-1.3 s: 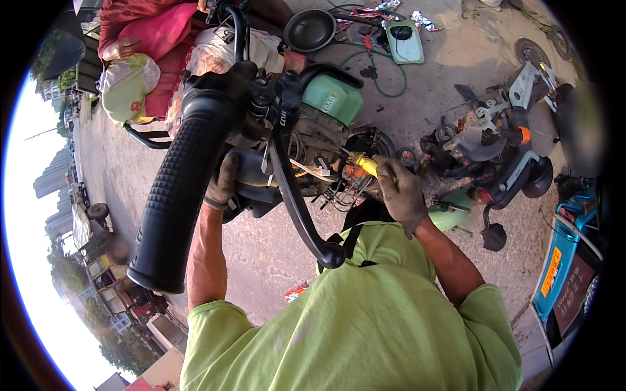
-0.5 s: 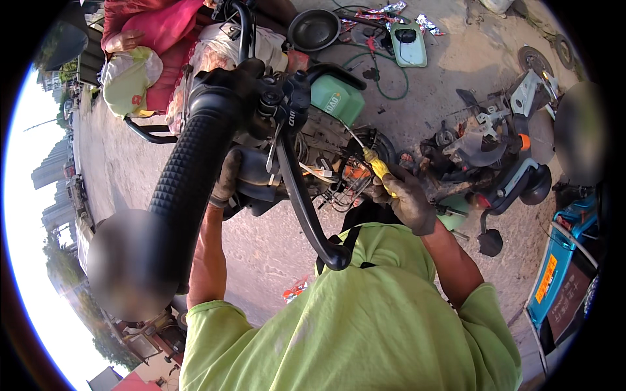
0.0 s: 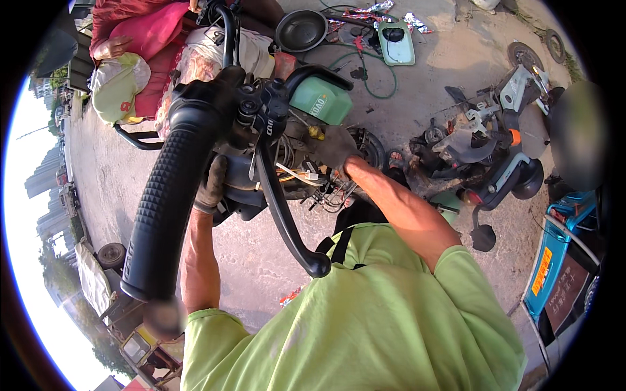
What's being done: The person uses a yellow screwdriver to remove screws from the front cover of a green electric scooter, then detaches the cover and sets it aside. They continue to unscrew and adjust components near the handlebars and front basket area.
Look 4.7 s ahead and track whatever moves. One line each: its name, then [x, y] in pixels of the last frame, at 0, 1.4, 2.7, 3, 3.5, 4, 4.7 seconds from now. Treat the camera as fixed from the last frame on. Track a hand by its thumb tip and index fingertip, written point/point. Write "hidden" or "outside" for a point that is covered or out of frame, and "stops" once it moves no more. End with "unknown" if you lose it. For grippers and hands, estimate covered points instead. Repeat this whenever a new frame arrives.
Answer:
yellow screwdriver: [315, 132] [408, 170] [294, 116] [292, 119] [291, 121] [288, 134] [288, 132]
left hand: [217, 159]/[217, 150] [218, 163]/[218, 154] [236, 162]/[232, 150] stops
right hand: [305, 141]/[316, 138] [413, 178]/[406, 166] [312, 138]/[311, 126] [312, 137]/[310, 123] [310, 142]/[305, 127] [305, 145]/[296, 128] [297, 141]/[284, 123]

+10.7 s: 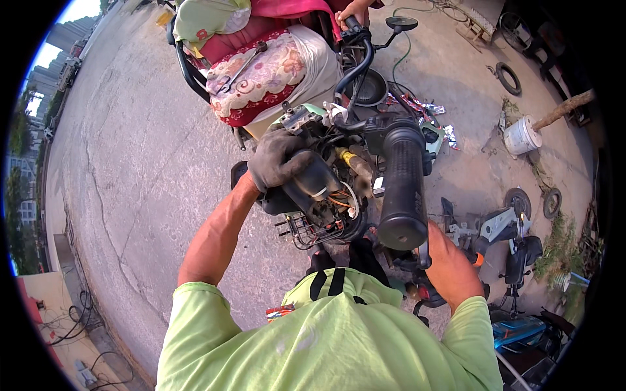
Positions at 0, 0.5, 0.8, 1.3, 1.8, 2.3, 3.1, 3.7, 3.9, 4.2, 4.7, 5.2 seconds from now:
yellow screwdriver: [346, 156] [348, 161] [348, 160] [352, 161] [353, 157] [351, 160] [353, 160] [356, 164] [354, 165] [367, 171] [384, 209] [397, 235]
green and black scooter panel: [328, 147] [328, 147] [328, 147] [328, 147] [328, 147] [328, 147] [328, 147] [328, 147] [328, 147] [292, 153] [299, 153] [321, 186]
left hand: [309, 160]/[304, 148] [307, 160]/[300, 150] [308, 161]/[303, 149] [309, 159]/[302, 150] [308, 158]/[302, 149] [308, 159]/[303, 149] [309, 159]/[303, 149] [295, 147]/[295, 146] [272, 133]/[274, 126] [272, 130]/[276, 129] [291, 122]/[284, 126] [265, 121]/[268, 124]
right hand: [363, 184]/[359, 166] [354, 179]/[350, 161] [359, 184]/[356, 165] [364, 185]/[361, 168] [367, 185]/[363, 168] [365, 178]/[361, 162] [370, 185]/[367, 169] [367, 178]/[363, 165] [363, 177]/[360, 160] [370, 181]/[369, 166] [388, 217]/[389, 205] [400, 243]/[399, 231]

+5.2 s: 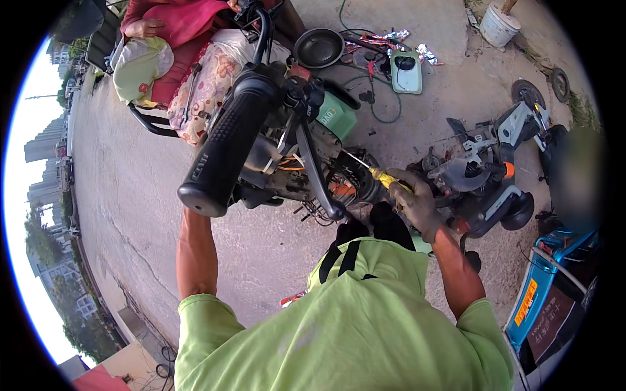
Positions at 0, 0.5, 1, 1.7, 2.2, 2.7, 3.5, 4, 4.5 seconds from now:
yellow screwdriver: [385, 179] [370, 181] [351, 192] [338, 200] [319, 218] [310, 213] [302, 208] [313, 211] [340, 188]
green and black scooter panel: [291, 161] [288, 145] [286, 145] [286, 146] [285, 146] [280, 151] [265, 158] [287, 154] [303, 147]
left hand: [216, 130]/[223, 131] [208, 139]/[210, 134] [205, 147]/[206, 138] [221, 126]/[227, 115] [215, 132]/[219, 113] [221, 159]/[219, 135] [210, 145]/[207, 133] [230, 151]/[220, 139] [251, 149]/[235, 136]
right hand: [391, 186]/[388, 174] [378, 185]/[369, 181] [358, 195]/[350, 190] [341, 206]/[342, 197] [323, 227]/[322, 215] [315, 226]/[313, 213] [306, 218]/[304, 199] [316, 222]/[316, 202] [343, 197]/[341, 182]

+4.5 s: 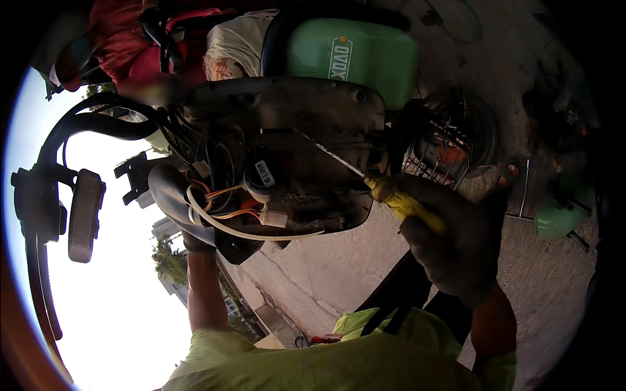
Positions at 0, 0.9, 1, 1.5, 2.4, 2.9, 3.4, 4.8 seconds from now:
yellow screwdriver: [399, 201] [405, 173] [410, 176] [448, 171] [415, 236] outside [71, 354] [430, 268]
green and black scooter panel: [279, 147] [273, 146] [273, 150] [277, 150] [277, 145] [240, 176] [230, 182] [318, 125]
black plastic storage compartment: [238, 247] [238, 247] [238, 247] [238, 247] [238, 247] [238, 247] [244, 251] [353, 282]
left hand: [185, 198]/[189, 176] [179, 197]/[189, 182] [181, 201]/[191, 186] [195, 205]/[202, 190] [209, 177]/[204, 154] [189, 170]/[203, 137] [244, 223]/[247, 192] [291, 182]/[346, 136]
right hand: [406, 225]/[401, 184] [416, 190]/[404, 147] [425, 192]/[412, 152] [452, 186]/[445, 158] [415, 285]/[414, 209] outside [97, 355]/[87, 338] [428, 249]/[424, 228]

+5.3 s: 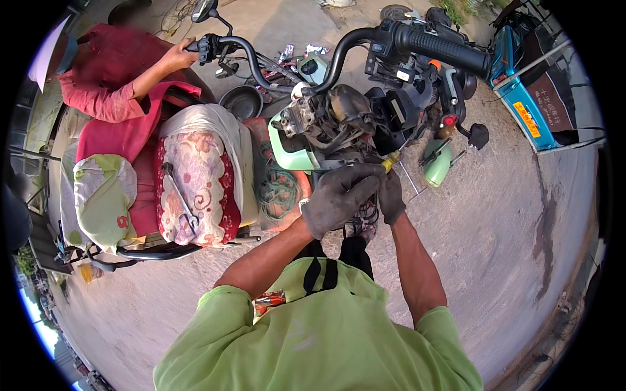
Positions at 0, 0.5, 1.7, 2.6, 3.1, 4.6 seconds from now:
yellow screwdriver: [389, 162] [387, 172] [382, 166] [384, 171] [383, 156] [371, 146]
green and black scooter panel: [323, 156] [324, 165] [302, 161] [303, 164] [291, 159] [313, 154]
left hand: [367, 180]/[372, 170] [277, 142]/[282, 133] [269, 131]/[280, 117] [256, 139]/[274, 121] [250, 136]/[264, 117] [373, 188]/[369, 162]
right hand: [375, 169]/[373, 160] [376, 171]/[370, 164] [368, 168]/[366, 171] [371, 166]/[374, 162] [371, 160]/[372, 153] [361, 150]/[360, 144]

